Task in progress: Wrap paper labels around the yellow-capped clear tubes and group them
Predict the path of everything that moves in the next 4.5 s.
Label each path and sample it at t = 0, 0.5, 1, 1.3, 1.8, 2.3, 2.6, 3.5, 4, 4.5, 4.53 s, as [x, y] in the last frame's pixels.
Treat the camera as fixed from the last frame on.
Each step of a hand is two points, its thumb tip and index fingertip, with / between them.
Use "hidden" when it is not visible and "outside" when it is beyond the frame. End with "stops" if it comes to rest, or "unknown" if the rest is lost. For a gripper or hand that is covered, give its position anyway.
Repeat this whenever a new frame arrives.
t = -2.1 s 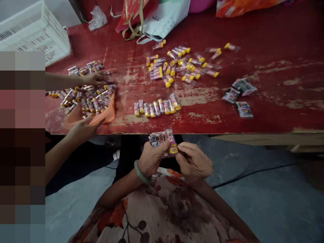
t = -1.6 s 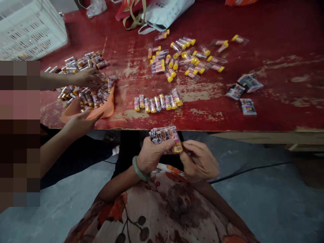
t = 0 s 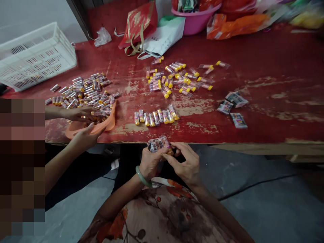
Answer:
stack of printed labels: [156, 144] [137, 139] [137, 139] [139, 138] [146, 140] [144, 142] [141, 142] [147, 145] [146, 141] [151, 147] [152, 147]
yellow-capped clear tube: [169, 146] [171, 112] [173, 113] stops
yellow-capped clear tube: [186, 92] [186, 92] [186, 92] [186, 90] [165, 148] [164, 149] [169, 149] [167, 145] [171, 151] [184, 134] [181, 133]
left hand: [168, 147]/[166, 146] [143, 133]/[145, 135] [146, 138]/[146, 139] [147, 136]/[146, 138] [156, 141]/[153, 140] [151, 142]/[150, 140] [151, 141]/[149, 139] [152, 143]/[154, 144] [158, 142]/[153, 147] [163, 150]/[159, 149] [164, 151]/[160, 149]
right hand: [168, 153]/[170, 145] [162, 119]/[164, 116] [182, 95]/[181, 96] [183, 91]/[183, 92] [159, 144]/[160, 143] [161, 142]/[157, 138] [167, 148]/[163, 141] [163, 146]/[167, 143] [167, 144]/[166, 142] [185, 130]/[186, 124] [184, 129]/[186, 123]

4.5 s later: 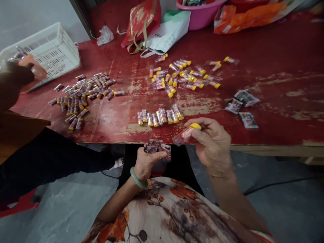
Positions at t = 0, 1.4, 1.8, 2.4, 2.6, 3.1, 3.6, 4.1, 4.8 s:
stack of printed labels: [156, 148] [148, 143] [147, 143] [155, 148] [156, 148] [156, 149] [155, 148] [154, 146] [142, 136]
yellow-capped clear tube: [187, 134] [176, 157] [166, 155] [169, 147] [169, 148] [170, 148] [168, 147] [167, 140] [178, 112]
left hand: [169, 152]/[165, 151] [160, 143]/[157, 149] [161, 146]/[158, 151] [170, 152]/[165, 156] [170, 152]/[166, 155] [170, 153]/[165, 158] [168, 152]/[164, 157] [168, 150]/[164, 152] [146, 135]/[154, 139]
right hand: [191, 130]/[193, 124] [174, 165]/[181, 158] [169, 164]/[169, 154] [175, 157]/[172, 155] [175, 156]/[172, 155] [177, 156]/[173, 156] [176, 157]/[173, 153] [162, 145]/[165, 140] [173, 95]/[174, 97]

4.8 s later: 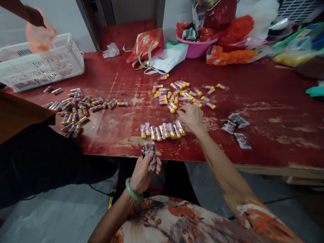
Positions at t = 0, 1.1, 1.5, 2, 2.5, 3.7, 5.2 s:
stack of printed labels: [149, 151] [153, 153] [153, 154] [152, 154] [161, 168] [151, 157] [156, 158]
yellow-capped clear tube: [171, 107] [180, 156] [181, 163] [190, 163] [181, 171] [194, 169] [191, 171]
left hand: [154, 151]/[161, 155] [164, 154]/[163, 152] [166, 156]/[160, 162] [166, 156]/[159, 163] [170, 165]/[170, 170] [163, 161]/[161, 156] [169, 159]/[164, 163]
right hand: [177, 112]/[177, 113] [168, 160]/[171, 152] [171, 157]/[173, 150] [179, 152]/[180, 149] [169, 160]/[169, 156] [181, 158]/[185, 157] [180, 157]/[180, 153]

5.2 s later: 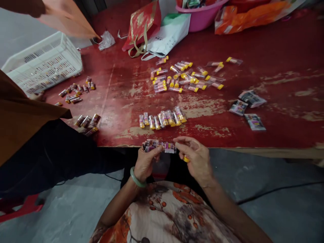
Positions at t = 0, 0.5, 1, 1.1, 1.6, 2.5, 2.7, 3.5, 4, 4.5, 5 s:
stack of printed labels: [151, 146] [151, 144] [149, 143] [149, 143] [148, 145] [152, 150] [155, 152] [154, 157] [154, 156] [157, 146] [151, 142]
yellow-capped clear tube: [186, 157] [180, 157] [185, 161] [185, 161] [179, 159] [166, 151] [168, 151] [168, 154] [168, 156] [169, 147] [194, 121]
left hand: [163, 146]/[160, 150] [164, 146]/[157, 149] [160, 144]/[155, 148] [160, 144]/[154, 149] [161, 146]/[155, 152] [165, 152]/[159, 157] [168, 156]/[161, 161] [168, 161]/[161, 165] [167, 164]/[164, 164] [168, 150]/[165, 152] [161, 143]/[162, 146]
right hand: [174, 143]/[176, 140] [172, 148]/[173, 143] [177, 163]/[181, 156] [177, 162]/[180, 158] [173, 158]/[174, 155] [174, 161]/[171, 157] [176, 160]/[173, 157] [176, 167]/[171, 164] [167, 172]/[169, 148] [171, 154]/[169, 136] [192, 126]/[192, 112]

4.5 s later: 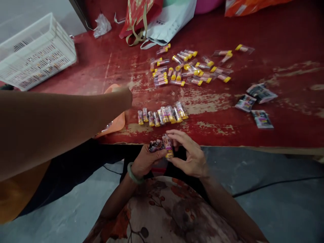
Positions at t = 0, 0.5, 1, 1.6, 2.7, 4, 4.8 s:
stack of printed labels: [156, 145] [150, 140] [131, 126] [140, 121] [150, 136] [148, 139] [145, 142]
yellow-capped clear tube: [168, 146] [196, 119] [188, 108] [179, 110] [187, 109] stops
yellow-capped clear tube: [178, 82] [178, 82] [178, 82] [178, 82] [191, 133] [181, 158] [173, 157]
left hand: [168, 150]/[164, 152] [160, 142]/[161, 145] [139, 122]/[136, 121] [152, 122]/[140, 115] [158, 137]/[157, 136] [161, 140]/[156, 137] [161, 144]/[158, 141]
right hand: [171, 154]/[169, 136] [193, 124]/[195, 108] [190, 117]/[185, 100] [172, 112]/[177, 100] [188, 123]/[187, 124] [180, 159]/[174, 145] [169, 156]/[171, 155]

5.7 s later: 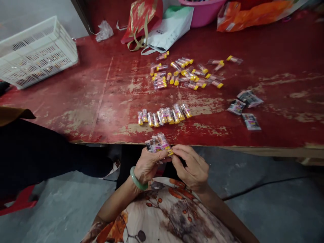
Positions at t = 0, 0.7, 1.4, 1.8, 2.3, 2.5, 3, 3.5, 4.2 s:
stack of printed labels: [152, 144] [133, 136] [138, 136] [137, 138] [126, 118] [128, 118] [133, 118] [120, 115] hidden
yellow-capped clear tube: [166, 145] [143, 136] [149, 137] [147, 137] [184, 109] [178, 112] [179, 109] hidden hidden
row of labelled tubes: [164, 115] [164, 115] [164, 115] [164, 115] [158, 118] [155, 119] [154, 118] [136, 115] [77, 107]
left hand: [170, 151]/[167, 146] [148, 137]/[146, 137] [152, 143]/[150, 138] [152, 143]/[149, 140] [137, 122]/[132, 123] unknown
right hand: [175, 156]/[170, 152] [180, 137]/[179, 134] [158, 144]/[153, 139] [155, 145]/[149, 141] [183, 106]/[185, 100] [172, 112]/[178, 103] [163, 113]/[173, 103] [144, 112]/[153, 103] [82, 103]/[89, 95]

